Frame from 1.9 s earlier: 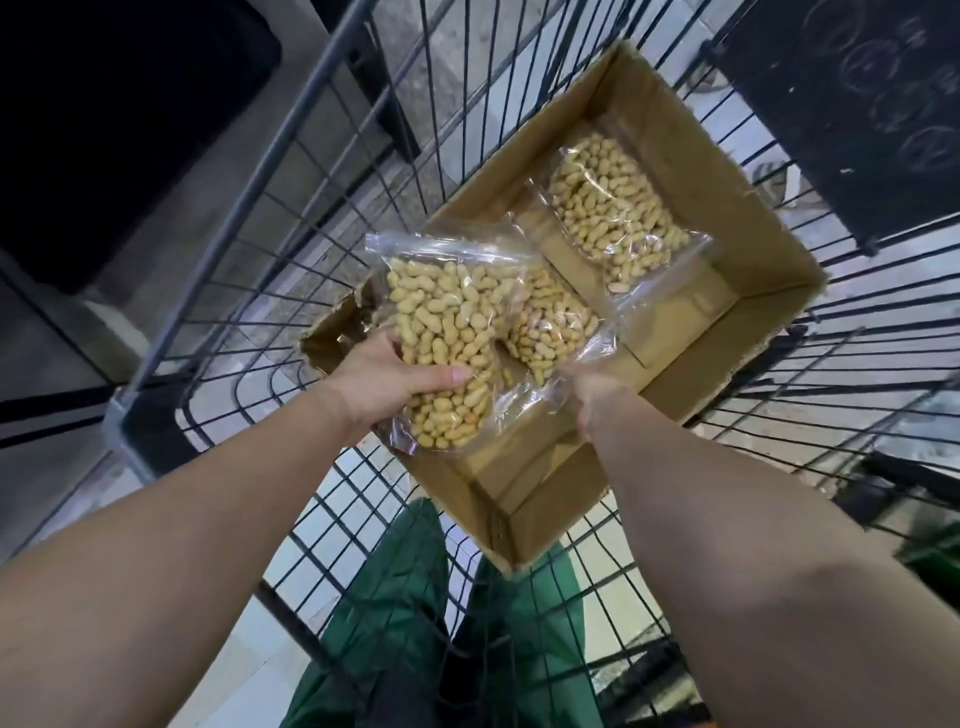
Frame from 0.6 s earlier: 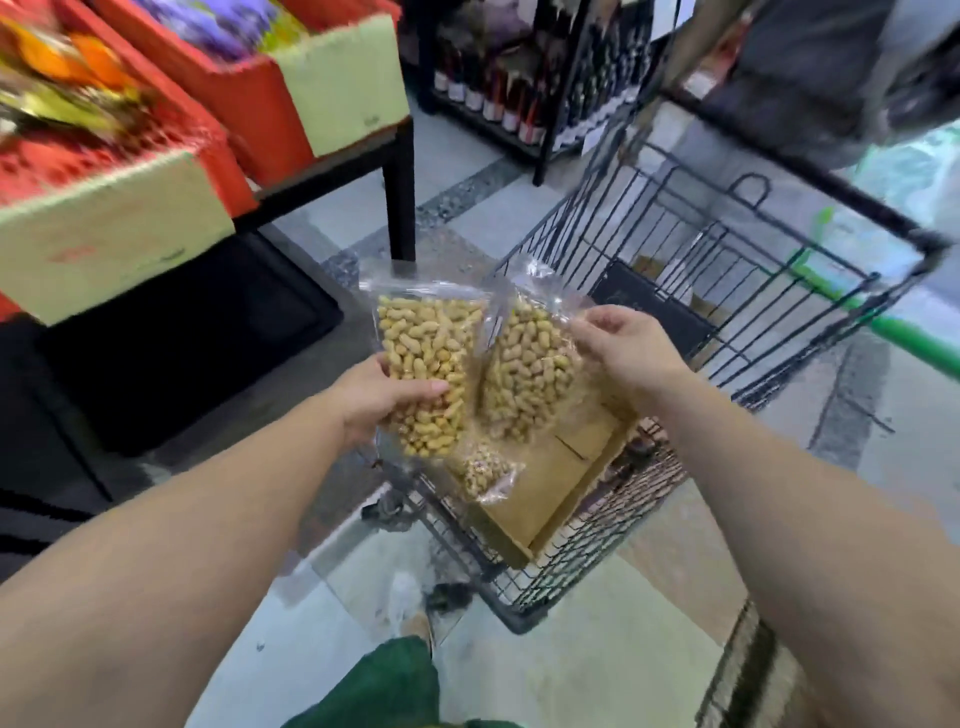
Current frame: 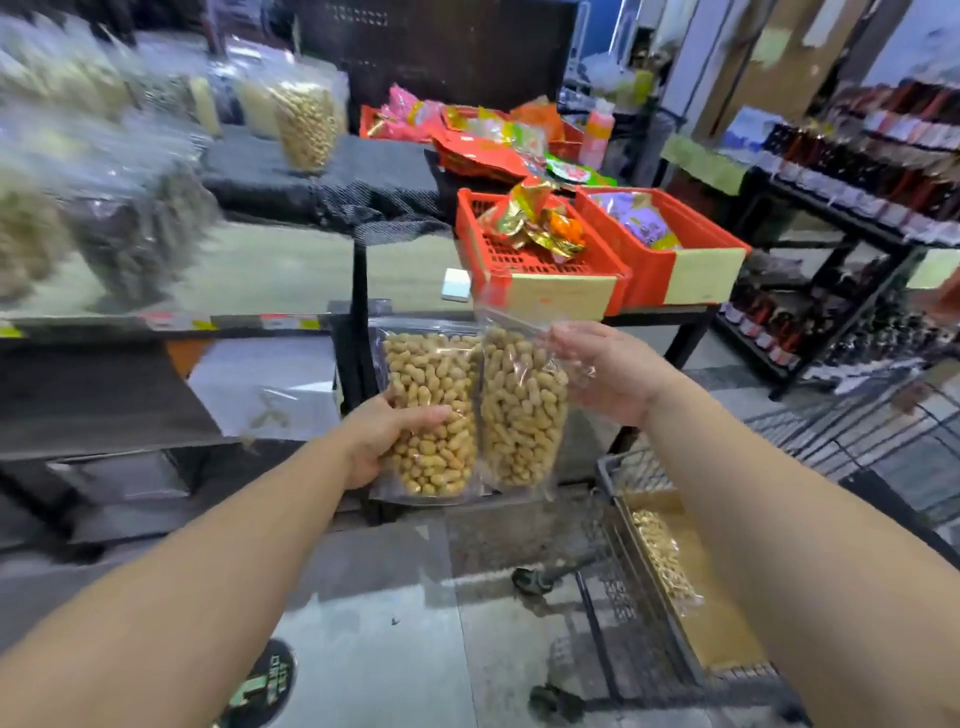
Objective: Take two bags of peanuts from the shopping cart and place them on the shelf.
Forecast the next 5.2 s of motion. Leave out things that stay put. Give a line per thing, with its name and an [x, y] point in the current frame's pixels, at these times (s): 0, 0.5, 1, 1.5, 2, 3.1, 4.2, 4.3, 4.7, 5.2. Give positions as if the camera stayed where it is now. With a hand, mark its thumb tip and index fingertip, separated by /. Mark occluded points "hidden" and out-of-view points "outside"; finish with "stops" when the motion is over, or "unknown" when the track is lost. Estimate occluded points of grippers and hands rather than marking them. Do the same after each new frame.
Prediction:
clear bag of peanuts: [430, 408] outside [6, 261] [150, 185] [177, 198] [205, 198] [238, 180] [239, 179] [244, 177] [265, 164]
clear bag of peanuts: [523, 402] [62, 316] [133, 242] [273, 197] [278, 206] [281, 190] [280, 178] [281, 176] [282, 175] [276, 152]
left hand: [457, 421]/[441, 399] [122, 332]/[162, 350] [118, 267]/[157, 290] [209, 215]/[229, 234] [218, 228]/[201, 237] [243, 246]/[228, 247] [252, 227]/[233, 217] [254, 226]/[234, 217] [263, 223]/[241, 224] [283, 213]/[264, 211]
right hand: [546, 332]/[534, 340] [68, 410]/[102, 277] [144, 226]/[145, 212] [253, 220]/[276, 207] [273, 216]/[285, 199] [293, 206]/[301, 199] [289, 207]/[296, 193] [291, 206]/[296, 190] [298, 205]/[307, 186] [290, 230]/[286, 210]

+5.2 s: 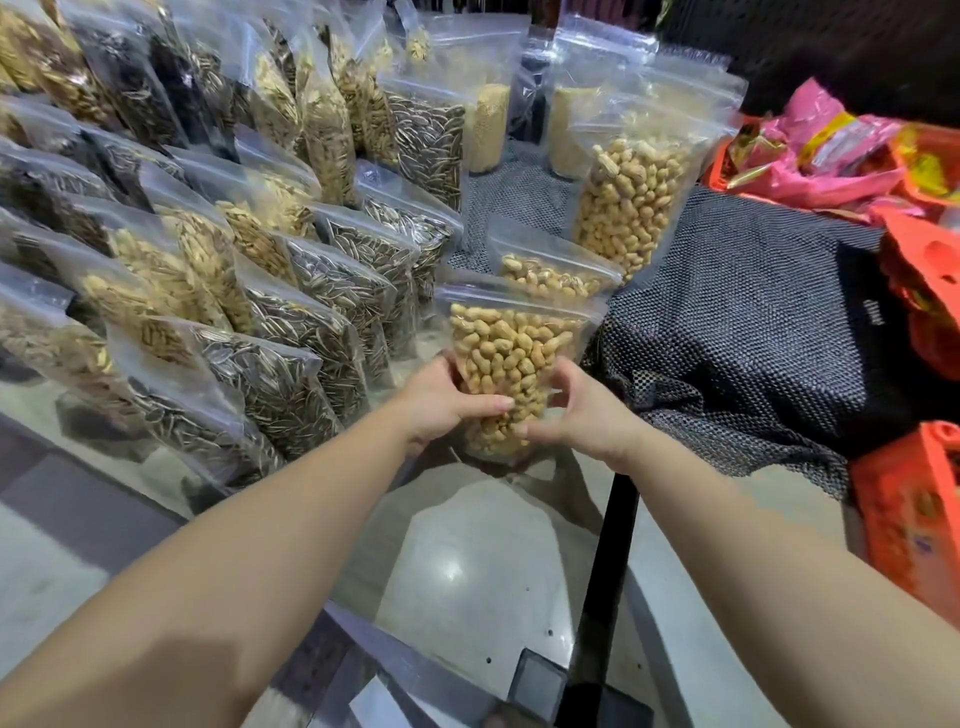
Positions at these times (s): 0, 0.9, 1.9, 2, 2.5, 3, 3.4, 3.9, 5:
clear bag of peanuts: [507, 368] [517, 345] [527, 347] stops
left hand: [515, 410]/[491, 371] [479, 439]/[452, 388] outside unknown
right hand: [516, 435]/[529, 371] [512, 406]/[558, 350] unknown

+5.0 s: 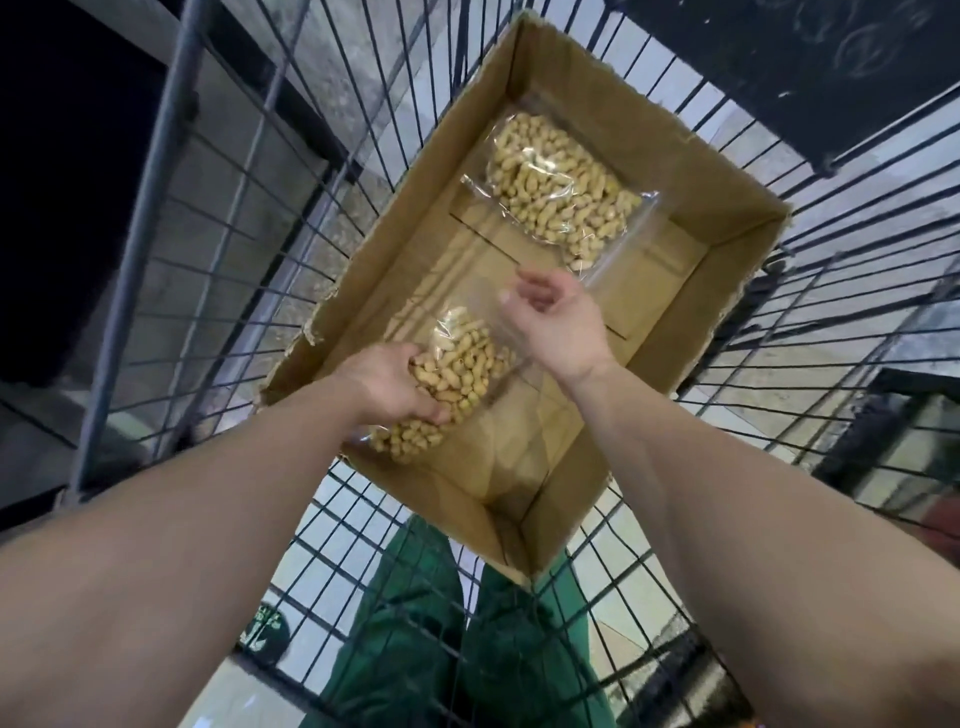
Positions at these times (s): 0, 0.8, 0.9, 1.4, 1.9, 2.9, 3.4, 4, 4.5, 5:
clear bag of peanuts: [559, 189] [594, 204] [618, 214] [570, 466] hidden hidden hidden hidden hidden hidden
clear bag of peanuts: [446, 375] [421, 334] [412, 322] [231, 416] outside outside outside outside outside outside
left hand: [452, 419]/[426, 352] [443, 374]/[408, 331] [435, 375]/[400, 325] [181, 704]/[258, 333] outside outside unknown
right hand: [501, 293]/[514, 274] [600, 277]/[619, 273] [621, 264]/[629, 262] [825, 359]/[797, 385] unknown

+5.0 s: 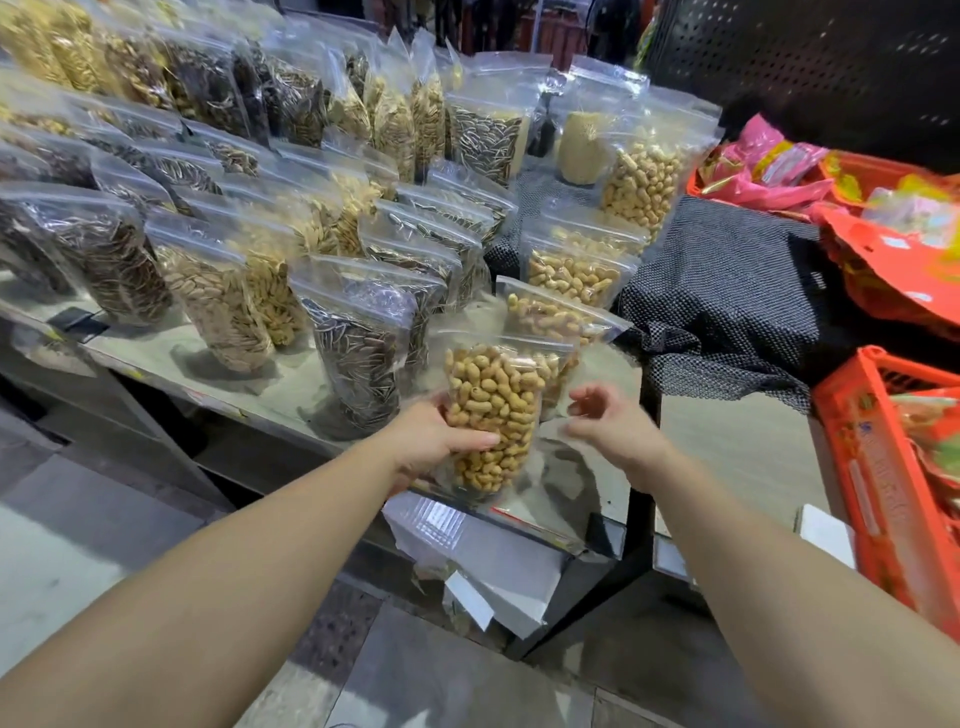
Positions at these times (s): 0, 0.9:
clear bag of peanuts: [494, 411] [526, 376]
left hand: [507, 445]/[481, 403] [497, 442]/[461, 394]
right hand: [557, 430]/[569, 397] [533, 419]/[549, 381]

